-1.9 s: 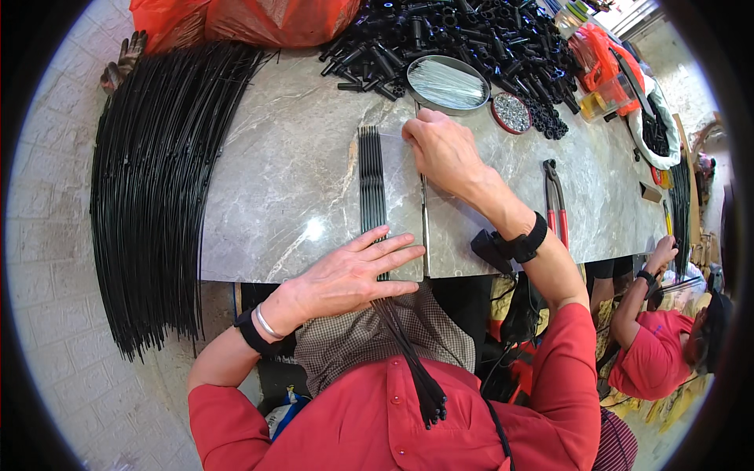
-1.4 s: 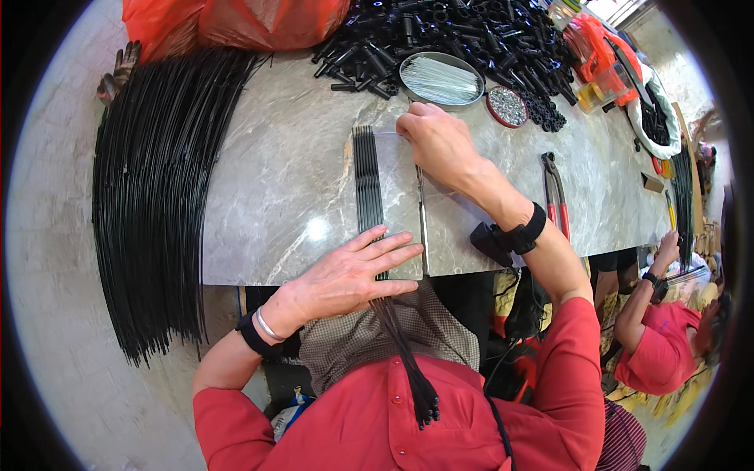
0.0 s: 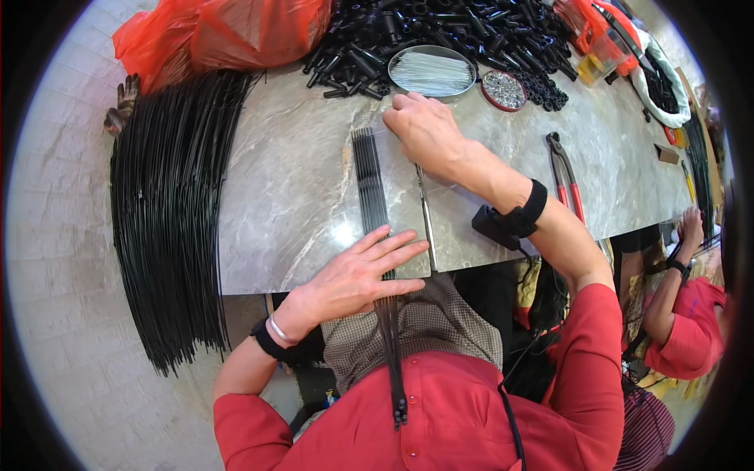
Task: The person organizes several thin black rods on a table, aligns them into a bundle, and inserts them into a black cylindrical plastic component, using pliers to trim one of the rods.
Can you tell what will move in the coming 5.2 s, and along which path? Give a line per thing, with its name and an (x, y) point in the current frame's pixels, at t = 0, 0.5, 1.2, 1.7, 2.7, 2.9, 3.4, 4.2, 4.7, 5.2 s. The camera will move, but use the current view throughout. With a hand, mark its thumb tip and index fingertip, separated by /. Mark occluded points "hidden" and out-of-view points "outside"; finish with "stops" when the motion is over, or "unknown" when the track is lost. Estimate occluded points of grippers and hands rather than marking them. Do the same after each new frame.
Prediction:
left hand: (382, 289)/(425, 283) (381, 292)/(420, 285) (379, 293)/(416, 286) (386, 294)/(414, 286) (379, 291)/(415, 287) (382, 294)/(410, 287) stops
right hand: (403, 127)/(394, 124) (399, 125)/(392, 124) (399, 134)/(392, 133) (397, 129)/(392, 129) (407, 126)/(403, 122) (404, 129)/(400, 124) (395, 134)/(390, 127) (382, 129)/(377, 127) (448, 83)/(444, 82) (439, 77)/(443, 76)

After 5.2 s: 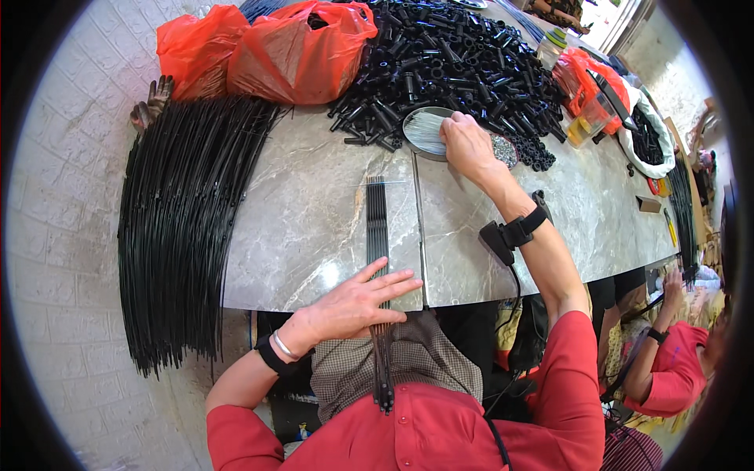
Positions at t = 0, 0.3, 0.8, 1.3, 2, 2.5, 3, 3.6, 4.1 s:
right hand: (445, 136)/(448, 135) (442, 131)/(441, 131) (447, 134)/(442, 135) (443, 141)/(444, 139) (445, 122)/(443, 117) (436, 136)/(429, 131) (415, 171)/(413, 172) stops

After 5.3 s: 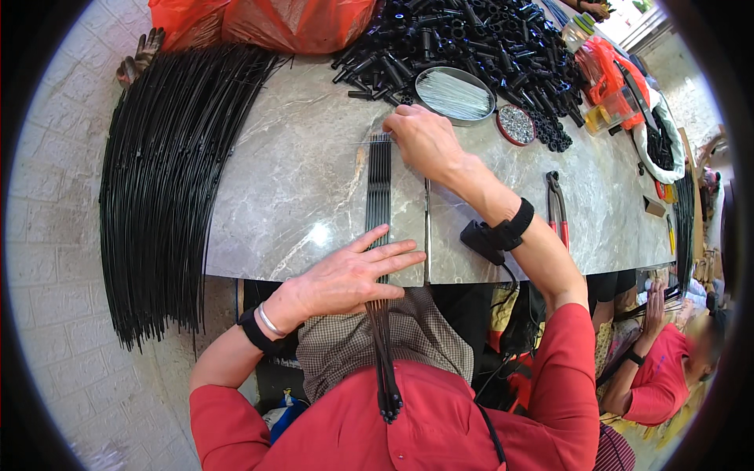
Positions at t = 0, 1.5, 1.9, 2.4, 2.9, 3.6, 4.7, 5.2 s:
bundle of thin black ribs: (378, 224) (378, 223) (377, 229) (378, 236) (379, 231) (378, 247) (376, 285) (380, 269)
thin silver wire: (379, 142) (379, 142) (389, 138) (393, 144) (389, 142) (389, 148) (384, 160) (392, 147)
thin silver wire: (377, 134) (375, 137) (381, 132) (382, 141) (380, 139) (380, 146) (376, 154) (384, 140)
left hand: (370, 301)/(399, 295) (368, 300)/(398, 294) (380, 296)/(409, 282) (384, 272)/(417, 253) (385, 283)/(418, 260) (386, 287)/(419, 254) (391, 362)/(414, 352) (387, 361)/(415, 357)
right hand: (405, 136)/(394, 131) (419, 150)/(399, 128) (387, 355)/(356, 303) (383, 325)/(377, 309) (375, 302)/(381, 296) (380, 360)/(366, 343) (420, 277)/(393, 190) (450, 99)/(451, 97)

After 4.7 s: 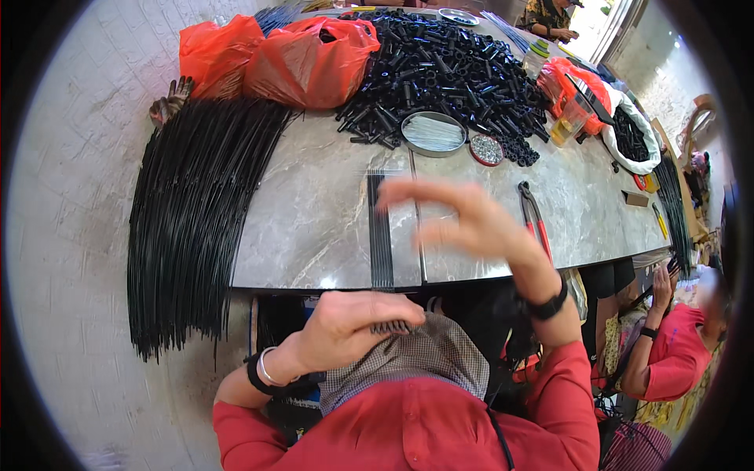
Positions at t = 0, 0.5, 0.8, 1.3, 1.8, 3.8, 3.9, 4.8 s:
thin silver wire: hidden hidden hidden hidden (436, 304) (422, 307) (423, 308) (368, 326)
left hand: (399, 332)/(416, 314) (395, 330)/(417, 316) (404, 326)/(422, 308) (406, 303)/(418, 293) (407, 298)/(421, 287) (407, 303)/(423, 278) (407, 303)/(422, 277) (406, 307)/(411, 285)
right hand: (413, 245)/(390, 190) (435, 137)/(437, 136) (439, 133)/(439, 132) (468, 186)/(465, 183) (478, 311)/(454, 308) (446, 306)/(445, 299) (445, 306)/(445, 300) (403, 327)/(386, 321)

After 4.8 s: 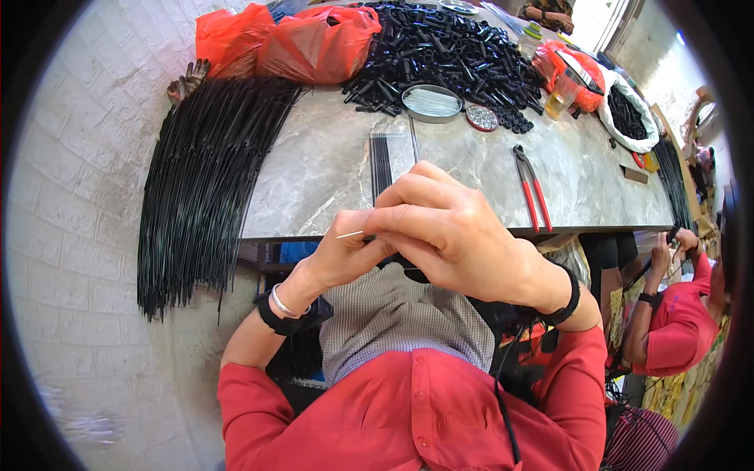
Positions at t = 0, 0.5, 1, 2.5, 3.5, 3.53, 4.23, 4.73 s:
bundle of thin black ribs: (382, 188) (377, 194) (385, 208) (492, 328) (415, 276) (420, 271) (442, 224) (436, 224)
thin silver wire: (385, 138) (378, 137) (385, 143) hidden hidden hidden hidden (442, 198)
thin silver wire: (379, 133) (372, 133) (379, 139) hidden hidden hidden hidden (443, 192)
thin silver wire: (359, 233) (360, 245) (422, 291) hidden hidden hidden hidden hidden
left hand: (400, 242)/(404, 220) (397, 256)/(414, 236) (399, 258)/(401, 245) (352, 251)/(381, 232) (433, 141)/(411, 148) (443, 144)/(416, 143) (459, 209)/(430, 165) (447, 208)/(455, 211)
right hand: (392, 238)/(375, 226) (393, 259)/(372, 228) (440, 220)/(432, 177) (476, 369)/(470, 344) (392, 270)/(398, 261) (396, 266)/(400, 261) (419, 276)/(411, 277) (421, 278)/(413, 279)

